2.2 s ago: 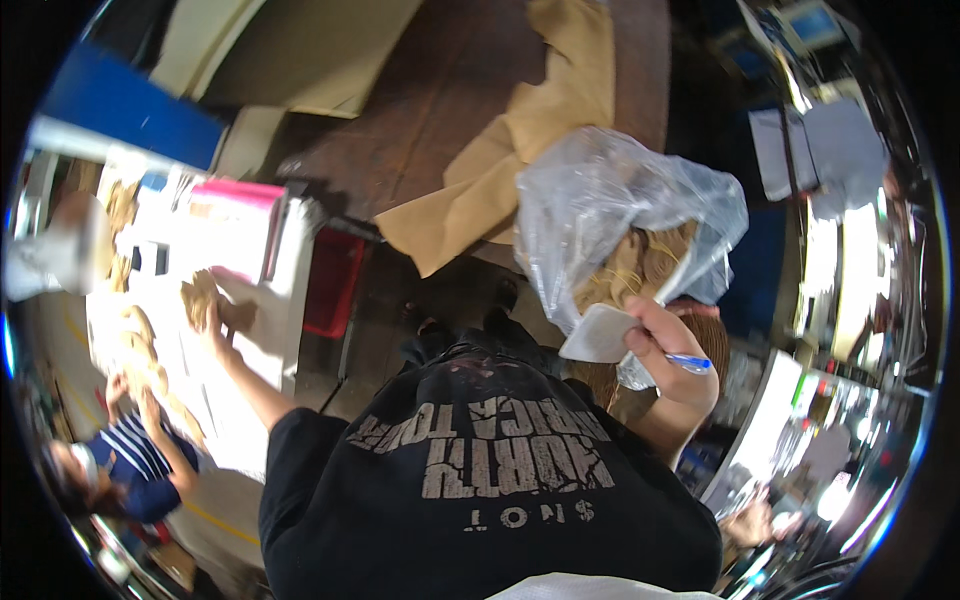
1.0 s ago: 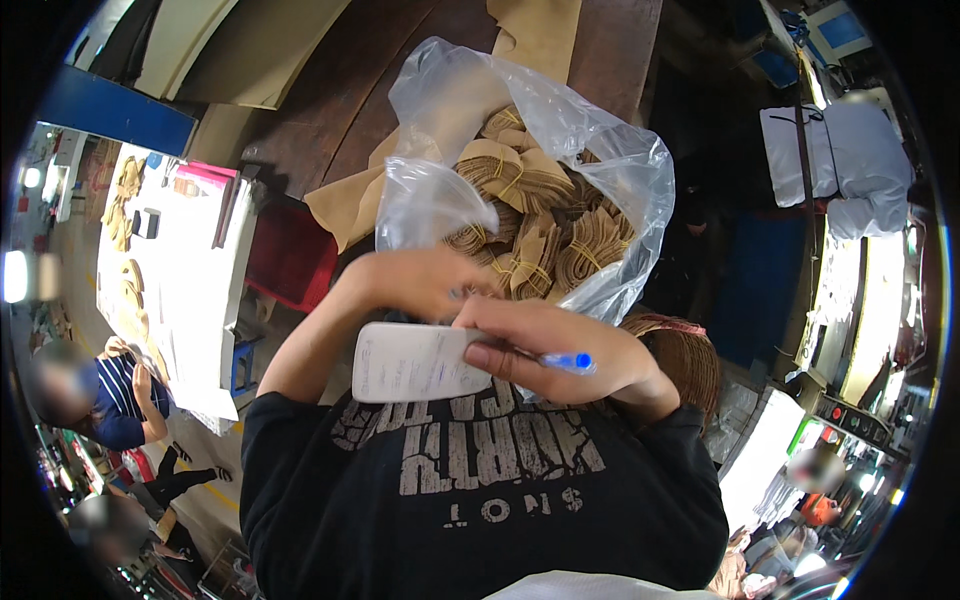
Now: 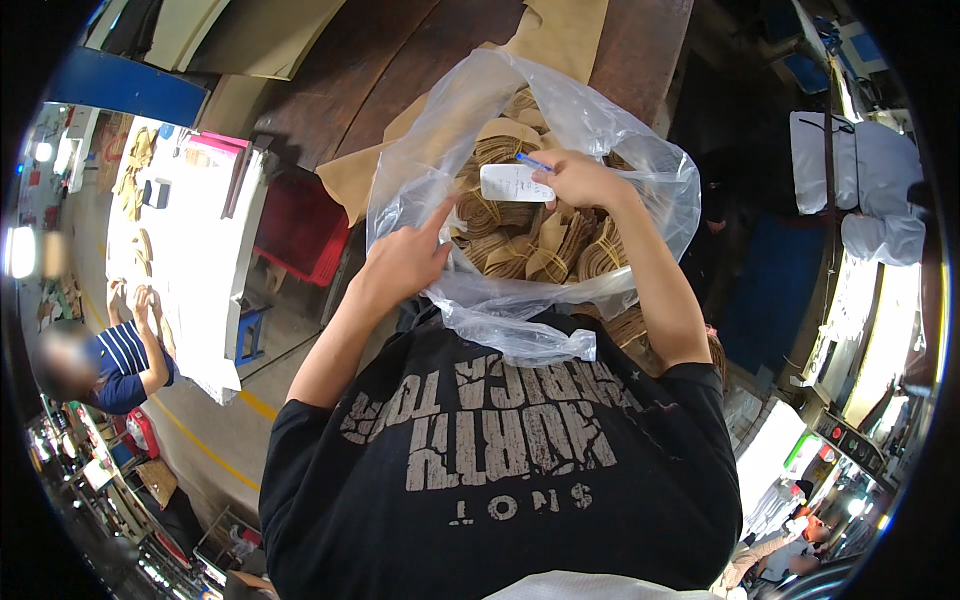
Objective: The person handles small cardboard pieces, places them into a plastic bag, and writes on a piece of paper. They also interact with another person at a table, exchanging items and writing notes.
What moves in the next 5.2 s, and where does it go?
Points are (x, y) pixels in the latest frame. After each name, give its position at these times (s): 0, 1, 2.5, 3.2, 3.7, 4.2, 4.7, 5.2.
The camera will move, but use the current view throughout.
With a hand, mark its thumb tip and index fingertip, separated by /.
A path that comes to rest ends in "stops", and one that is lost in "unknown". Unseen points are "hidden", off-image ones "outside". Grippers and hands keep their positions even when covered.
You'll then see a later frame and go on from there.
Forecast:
clear plastic bag of tan bundles: (533, 207) (534, 204) (536, 215) (548, 206) (544, 213) (513, 219) (464, 259) (464, 374)
small white paper tag: (514, 183) (500, 203) (489, 202) (489, 202) (489, 202) (489, 202) (440, 251) (425, 381)
blue ballpoint pen: (534, 163) (500, 196) (558, 141) (620, 198) (719, 217) (540, 194) (631, 232) hidden
left hand: (449, 250)/(450, 191) (469, 221)/(469, 197) (488, 294)/(486, 289) (489, 278)/(481, 256) (487, 209)/(474, 176) (530, 261)/(534, 238) (478, 382)/(498, 370) (283, 384)/(282, 374)
right hand: (535, 175)/(531, 178) (537, 206)/(522, 197) (545, 166)/(540, 146) (630, 213)/(641, 187) (683, 240)/(672, 217) (524, 284)/(514, 206) (573, 253)/(579, 236) (550, 404)/(573, 383)

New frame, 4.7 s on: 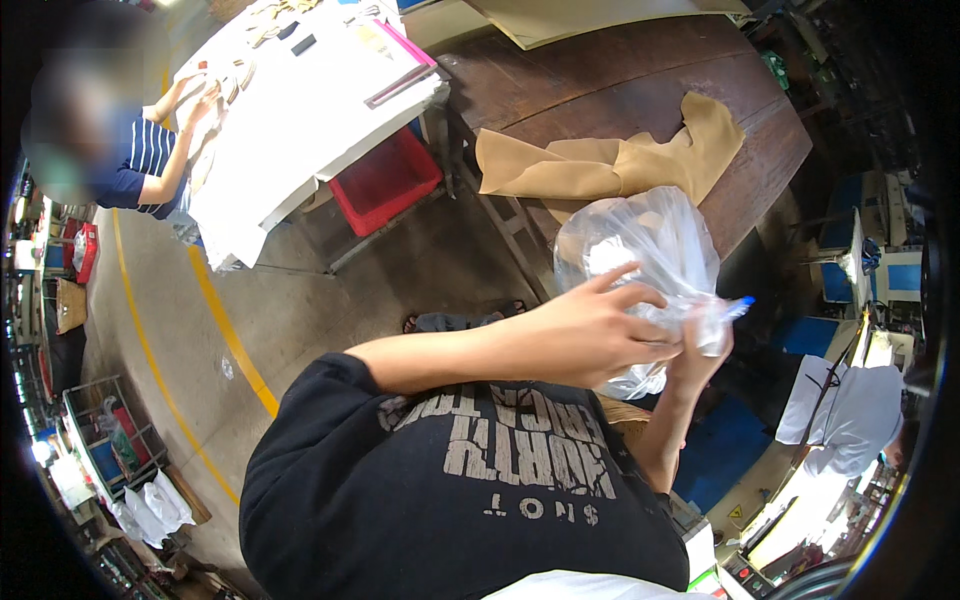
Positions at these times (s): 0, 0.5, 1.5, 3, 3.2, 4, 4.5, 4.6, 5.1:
clear plastic bag of tan bundles: (638, 270) (539, 369) (344, 231) hidden hidden (383, 173) stops
small white paper tag: (607, 256) (515, 357) hidden hidden hidden hidden hidden hidden hidden
blue ballpoint pen: (734, 310) hidden hidden hidden hidden (444, 382) (421, 481) (417, 504) outside
long white paper form: (235, 235) (235, 235) (235, 235) (235, 235) (235, 235) (241, 214) (270, 184) (281, 207) (352, 330)
left hand: (635, 358)/(660, 351) (336, 287)/(342, 277) (295, 288)/(300, 279) (324, 325)/(330, 330) (299, 324)/(307, 326) (246, 240)/(240, 212) (254, 215)/(253, 192) (266, 204)/(268, 177) (410, 374)/(418, 374)
right hand: (692, 308)/(696, 300) (687, 388)/(698, 380) (411, 214)/(403, 218) (409, 220)/(417, 211) (395, 216)/(403, 208) (440, 392)/(440, 396) (411, 483)/(410, 487) (408, 504)/(407, 507) outside

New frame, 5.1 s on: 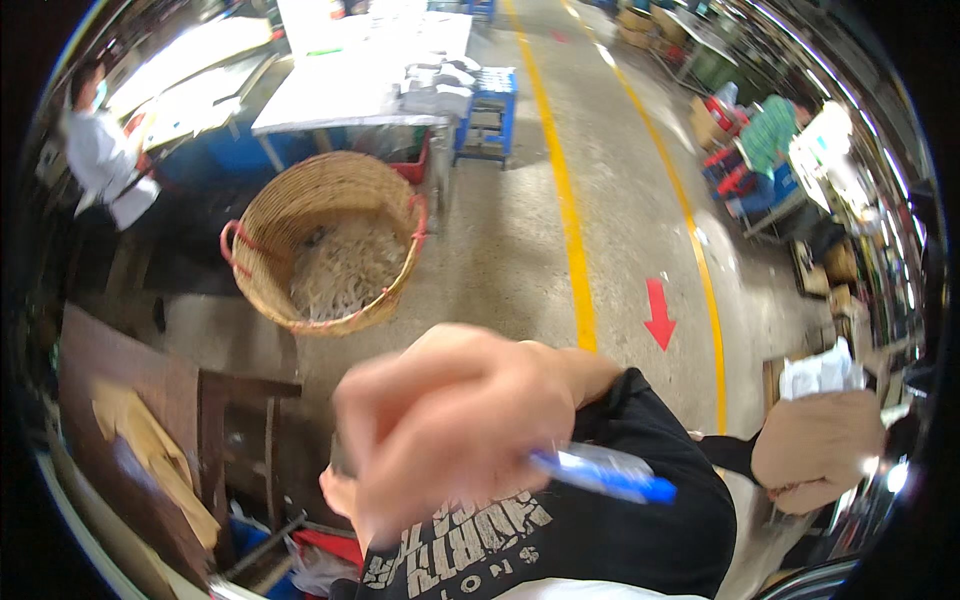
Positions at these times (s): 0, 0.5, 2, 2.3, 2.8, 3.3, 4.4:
blue ballpoint pen: (603, 472) (704, 333) (723, 374) (778, 298) (788, 267) (821, 250) (827, 217)
long white paper form: (387, 522) (404, 399) (689, 234) (699, 229) (755, 219) (814, 246) (819, 215)
left hand: (334, 479)/(331, 472) (399, 387)/(396, 387) (696, 230)/(688, 231) (704, 227)/(699, 228) (757, 221)/(753, 220) (813, 237)/(818, 240) (805, 233)/(803, 237)
right hand: (399, 499)/(357, 512) (663, 308)/(653, 291) (715, 372)/(713, 374) (776, 291)/(770, 293) (787, 264)/(784, 268) (819, 247)/(817, 247) (827, 218)/(825, 220)

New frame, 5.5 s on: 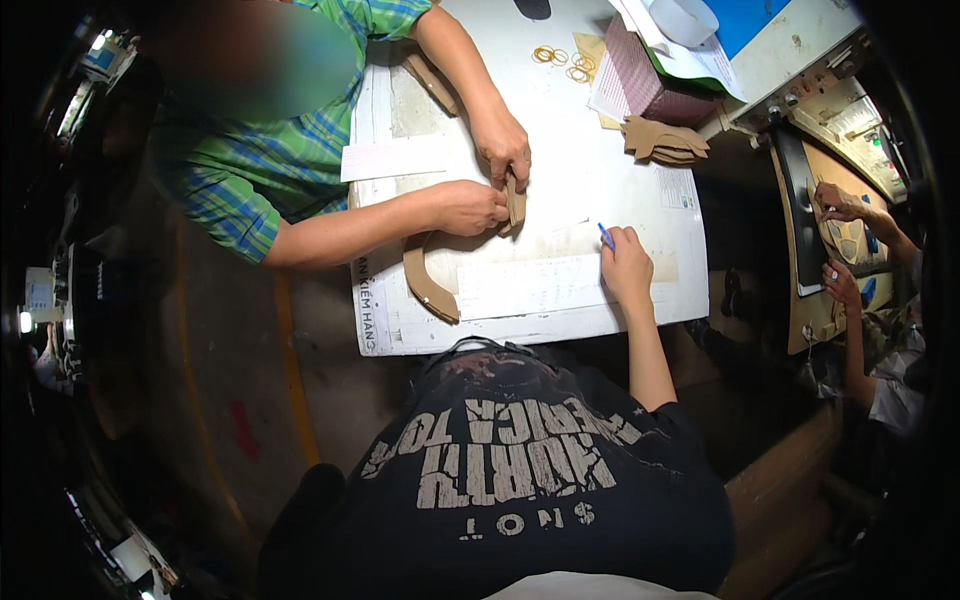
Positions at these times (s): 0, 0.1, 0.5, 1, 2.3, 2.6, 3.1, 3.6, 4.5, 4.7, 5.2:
blue ballpoint pen: (606, 237) (619, 232) (609, 280) (612, 259) (593, 306) (592, 305) (592, 308) (596, 307) (647, 284) (672, 278) (663, 268)
long white paper form: (537, 283) (536, 285) (541, 292) (547, 269) (554, 271) stops
left hand: (544, 45)/(535, 50) (538, 49)/(532, 54) (458, 354)/(452, 363) (404, 327)/(401, 360) (533, 313)/(558, 289) (531, 312)/(556, 289) (528, 314)/(556, 290) (528, 313)/(556, 291) (530, 322)/(549, 305) (508, 321)/(521, 304) (431, 297)/(442, 284)
right hand: (608, 242)/(609, 241) (609, 232)/(607, 235) (590, 280)/(610, 291) (598, 271)/(619, 242) (584, 270)/(577, 285) (585, 271)/(578, 285) (586, 271)/(579, 287) (591, 270)/(578, 282) (631, 258)/(614, 272) (667, 251)/(648, 261) (660, 244)/(644, 256)

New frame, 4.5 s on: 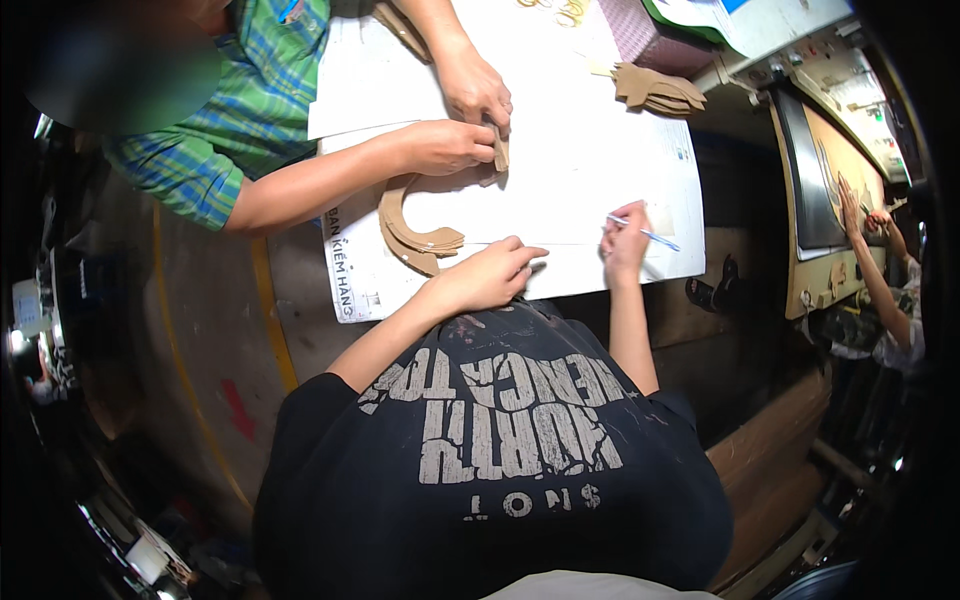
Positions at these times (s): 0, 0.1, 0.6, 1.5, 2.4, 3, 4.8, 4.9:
blue ballpoint pen: (645, 232) (671, 228) (661, 217) (662, 217) (657, 220) (656, 216) (605, 197) (605, 197)
left hand: (520, 271)/(540, 252) (495, 270)/(510, 252) (409, 247)/(421, 233) (381, 262)/(398, 246) (391, 267)/(391, 237) (382, 251)/(380, 245) (425, 213)/(427, 194) (431, 215)/(435, 195)
right hand: (627, 204)/(610, 218) (665, 198)/(645, 208) (657, 191)/(641, 203) (656, 192)/(638, 204) (654, 194)/(638, 207) (653, 189)/(637, 203) (533, 189)/(520, 211) (514, 190)/(498, 219)

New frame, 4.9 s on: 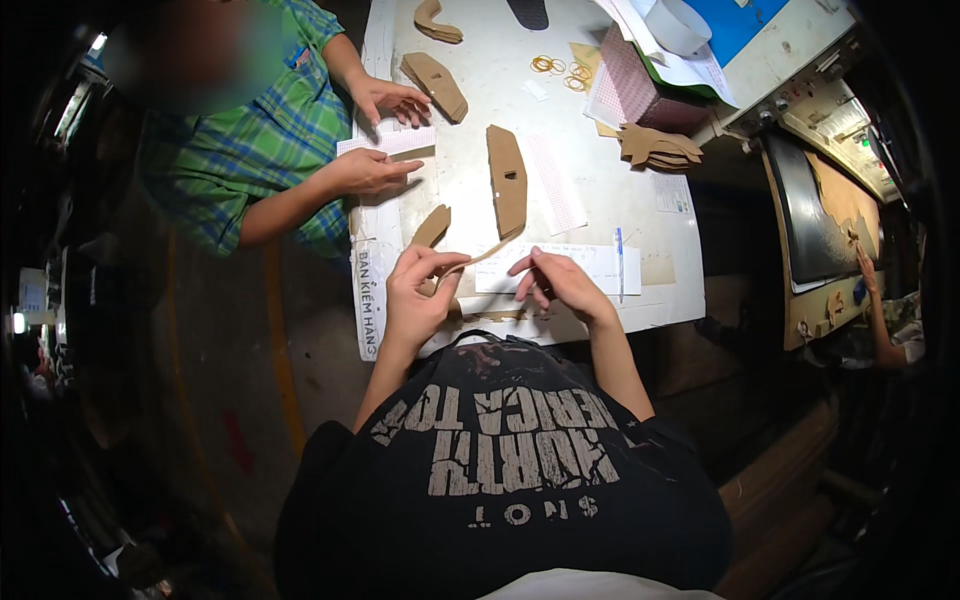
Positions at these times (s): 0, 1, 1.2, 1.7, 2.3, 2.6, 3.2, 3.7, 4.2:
stack of curved tan cardboard pieces: (427, 237) (426, 262) (428, 267) (429, 273) (427, 263) (428, 264) (421, 263) (430, 263) (432, 257)
single curved tan cardboard piece: (480, 256) (441, 272) (429, 252) (426, 253) hidden hidden hidden hidden hidden
left hand: (454, 277)/(459, 257) (431, 278)/(427, 264) (435, 280)/(426, 265) (423, 281)/(422, 267) (425, 271)/(407, 258) (430, 262)/(405, 253) (431, 258)/(422, 249) (422, 247)/(435, 258) (424, 252)/(431, 264)
right hand: (532, 252)/(516, 280) (431, 243)/(434, 238) (432, 241)/(437, 238) (434, 240)/(440, 243) (440, 228)/(453, 223) (433, 254)/(413, 234) (443, 253)/(440, 236) (472, 170)/(475, 167) (575, 101)/(582, 94)

